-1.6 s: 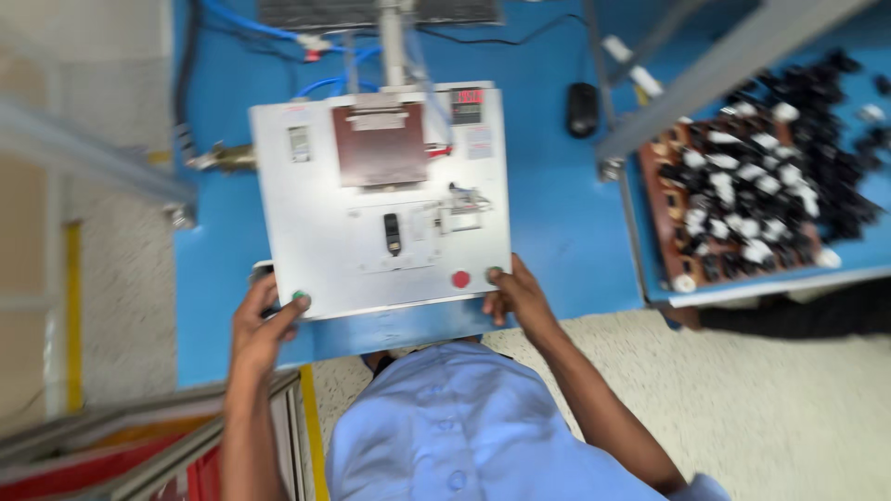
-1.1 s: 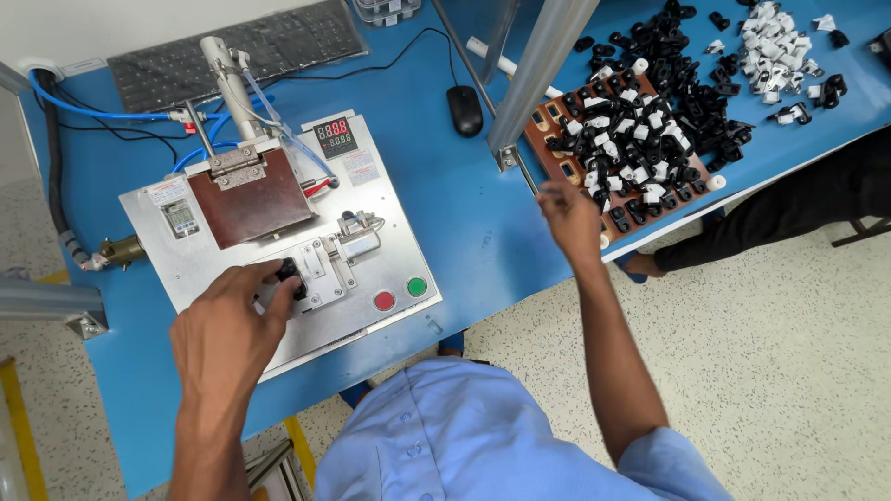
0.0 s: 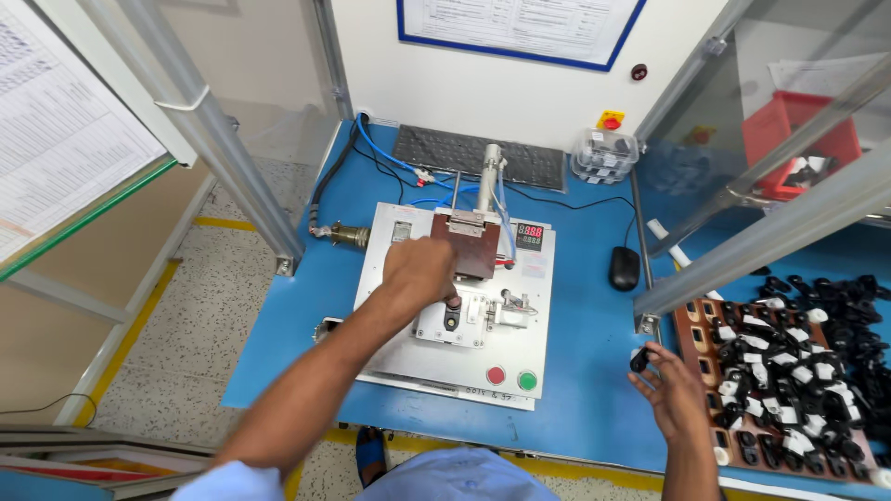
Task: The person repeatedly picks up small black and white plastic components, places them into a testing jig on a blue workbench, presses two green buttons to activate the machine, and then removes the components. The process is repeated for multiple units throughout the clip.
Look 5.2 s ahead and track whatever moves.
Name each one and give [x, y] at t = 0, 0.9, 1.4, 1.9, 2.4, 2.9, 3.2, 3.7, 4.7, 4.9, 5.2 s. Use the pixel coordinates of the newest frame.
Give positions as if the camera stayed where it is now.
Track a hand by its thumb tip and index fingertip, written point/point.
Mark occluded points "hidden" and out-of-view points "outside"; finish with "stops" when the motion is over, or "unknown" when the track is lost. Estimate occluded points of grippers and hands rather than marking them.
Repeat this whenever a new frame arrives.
black and white plastic component: [451, 315] [451, 315] [451, 315] [451, 315] [351, 285] [400, 316] [346, 328] [321, 355] [420, 304] hidden hidden
black and white plastic component: [640, 359] [604, 374] [581, 384] [512, 334] [452, 319] [451, 312] [442, 313] stops
left hand: [453, 296]/[443, 281] [362, 348]/[348, 331] [365, 346]/[350, 327] [464, 319]/[452, 295] [351, 298]/[336, 275] [404, 334]/[370, 301] [326, 318]/[354, 302] [356, 349]/[338, 354] [450, 307]/[436, 289] [441, 306]/[433, 281] [442, 304]/[433, 278]
right hand: [657, 358]/[650, 346] [524, 376]/[533, 371] [579, 380]/[586, 362] [518, 339]/[521, 316] [452, 318]/[471, 295] [452, 311]/[467, 310] [501, 342]/[495, 326] [522, 379]/[514, 373] [726, 347]/[734, 346] [723, 328]/[745, 334] [712, 340]/[729, 335]

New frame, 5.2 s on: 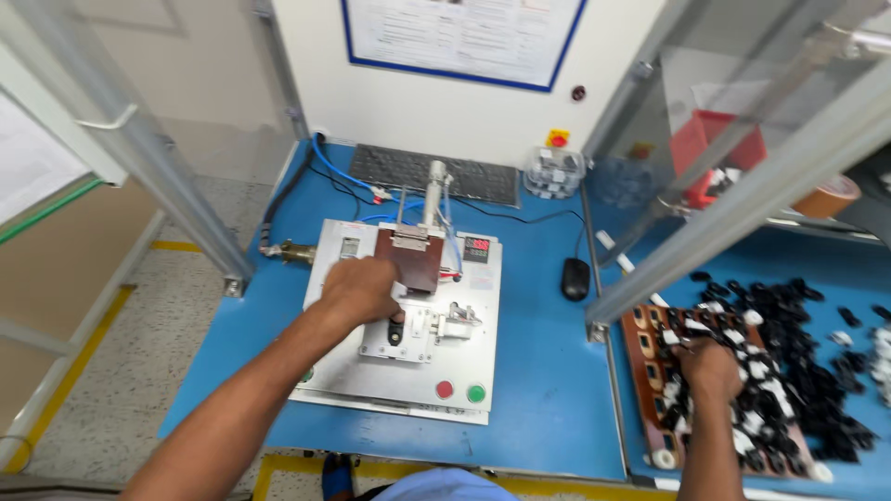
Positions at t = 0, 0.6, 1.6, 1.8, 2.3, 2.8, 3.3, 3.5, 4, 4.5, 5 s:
black and white plastic component: hidden hidden [284, 397] [284, 386] [362, 343] [267, 328] [305, 377] [296, 376] [265, 368] [280, 368] [268, 366]
black and white plastic component: [395, 330] [395, 330] [395, 330] [395, 330] [395, 330] [304, 308] [331, 354] [324, 350] [273, 341] hidden hidden
black and white plastic component: hidden [647, 365] [504, 400] [507, 393] [487, 346] [410, 333] [412, 334] [411, 336] [412, 333] [397, 330] [397, 330]
left hand: [397, 322]/[388, 297] [403, 326]/[397, 303] [313, 384]/[312, 380] [313, 380]/[311, 374] [379, 335]/[370, 312] [300, 311]/[292, 296] [328, 371]/[314, 351] [320, 367]/[307, 344] [249, 324]/[289, 312] [306, 368]/[301, 355] [306, 373]/[289, 360]
right hand: [674, 344]/[691, 338] [645, 363]/[650, 354] [474, 403]/[487, 382] [478, 398]/[494, 375] [482, 344]/[483, 324] [401, 329]/[404, 309] [409, 329]/[420, 325] [401, 333]/[418, 331] [405, 348]/[399, 334] [469, 385]/[478, 377] [480, 385]/[478, 377]

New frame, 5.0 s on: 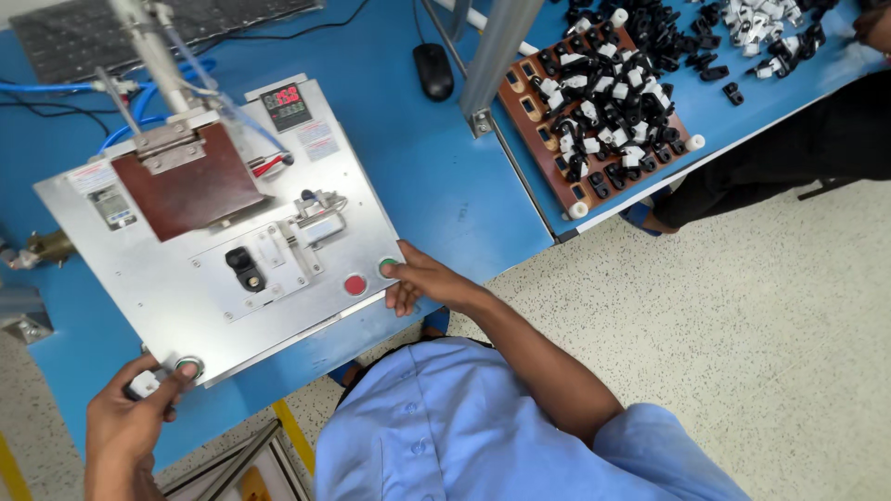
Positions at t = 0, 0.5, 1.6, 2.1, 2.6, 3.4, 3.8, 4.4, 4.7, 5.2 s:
black and white plastic component: [143, 385] [202, 288] hidden hidden hidden hidden hidden hidden hidden hidden
black and white plastic component: hidden hidden hidden hidden hidden [200, 340] [222, 283] [67, 453] [178, 413] [295, 371]
black and white plastic component: [245, 269] [245, 269] [245, 269] [245, 269] [245, 269] [245, 269] [246, 281] [130, 383] [221, 372] [322, 361]
black and white plastic component: hidden hidden [504, 204] [417, 255] [418, 246] [419, 224] [260, 261] [231, 280] [253, 255] [235, 278]
left hand: [191, 366]/[162, 364] [230, 272]/[212, 263] [244, 279]/[217, 253] [194, 370]/[172, 361] [202, 378]/[173, 367] [217, 319]/[175, 301] [219, 277]/[190, 266] [85, 416]/[75, 407] [354, 363]/[345, 309] [311, 376]/[300, 354]
right hand: [384, 264]/[380, 252] [533, 184]/[538, 177] [512, 201]/[503, 183] [392, 267]/[405, 247] [395, 272]/[406, 254] [419, 226]/[416, 201] [264, 265]/[246, 238] [230, 283]/[211, 264] [255, 257]/[234, 233] [236, 275]/[224, 234]

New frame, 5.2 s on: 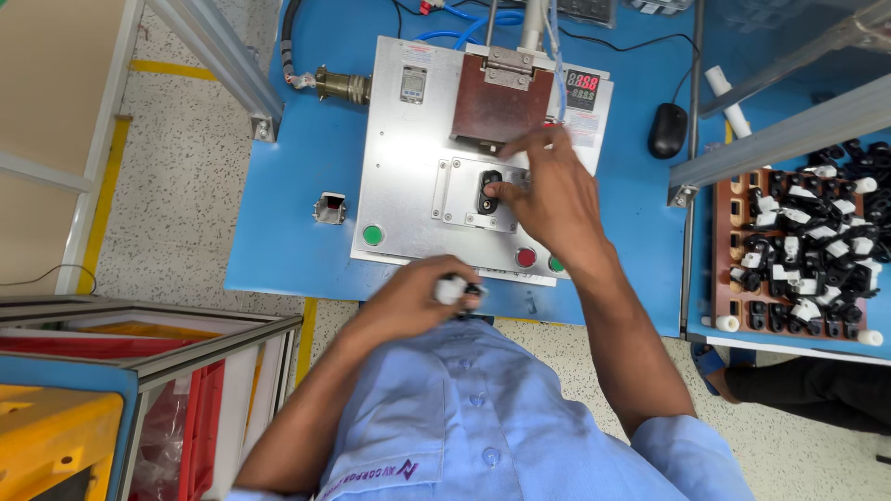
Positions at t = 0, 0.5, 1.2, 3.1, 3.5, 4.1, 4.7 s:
black and white plastic component: [450, 289] [394, 299] [268, 321] hidden hidden hidden hidden
black and white plastic component: [471, 296] [423, 282] [327, 253] hidden hidden hidden hidden
black and white plastic component: [489, 192] [486, 184] [486, 186] hidden [499, 185] [516, 198] [516, 198]
left hand: [474, 303]/[472, 280] [358, 277]/[370, 224] [314, 285]/[287, 268] outside [36, 279]/outside [398, 237]/[382, 206] [428, 210]/[414, 182]
right hand: [490, 191]/[510, 155] [494, 181]/[512, 176] [502, 182]/[513, 173] unknown

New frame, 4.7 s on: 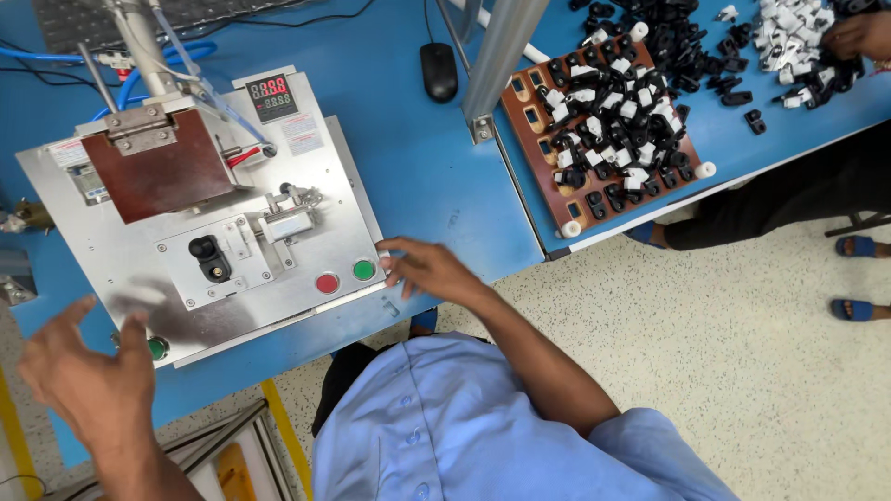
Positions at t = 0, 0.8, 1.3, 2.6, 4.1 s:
black and white plastic component: [210, 259] [210, 259] [210, 259] [210, 259] [79, 348]
black and white plastic component: hidden [556, 179] [434, 230] [423, 247] [218, 246]
left hand: [151, 319]/[113, 303] [198, 258]/[170, 229] [212, 242]/[179, 222] [179, 345]/[145, 317] [63, 370]/[46, 354]
right hand: [391, 259]/[387, 243] [546, 192]/[568, 182] [426, 224]/[430, 205] [388, 256]/[405, 239] [213, 246]/[236, 222]

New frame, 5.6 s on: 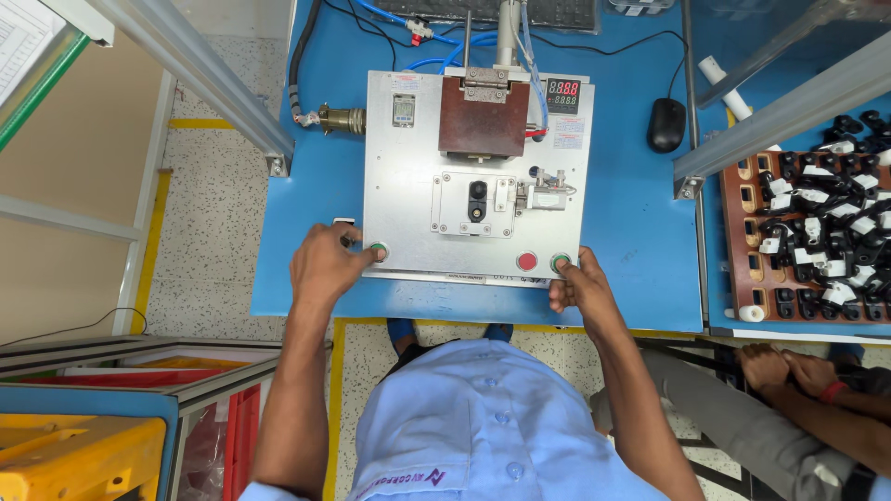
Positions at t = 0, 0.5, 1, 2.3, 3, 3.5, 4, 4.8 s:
black and white plastic component: hidden hidden hidden [325, 256] [315, 253] [322, 247] [333, 240] hidden
black and white plastic component: [477, 200] [477, 200] [477, 200] [477, 200] [477, 200] [477, 200] [354, 199] [364, 235]
black and white plastic component: hidden hidden hidden hidden [806, 243] [600, 185] [487, 205] [496, 194]
left hand: [384, 247]/[364, 232] [470, 174]/[471, 154] [474, 175]/[467, 156] [373, 252]/[359, 241] [367, 245]/[354, 232] [513, 197]/[490, 176] [362, 213]/[335, 186] [331, 225]/[361, 201]
right hand: [560, 259]/[557, 257] [545, 268]/[552, 252] [546, 268]/[556, 252] [561, 254]/[552, 246] [796, 249]/[830, 241] [611, 196]/[613, 168] [488, 203]/[512, 178] [508, 209]/[510, 200]

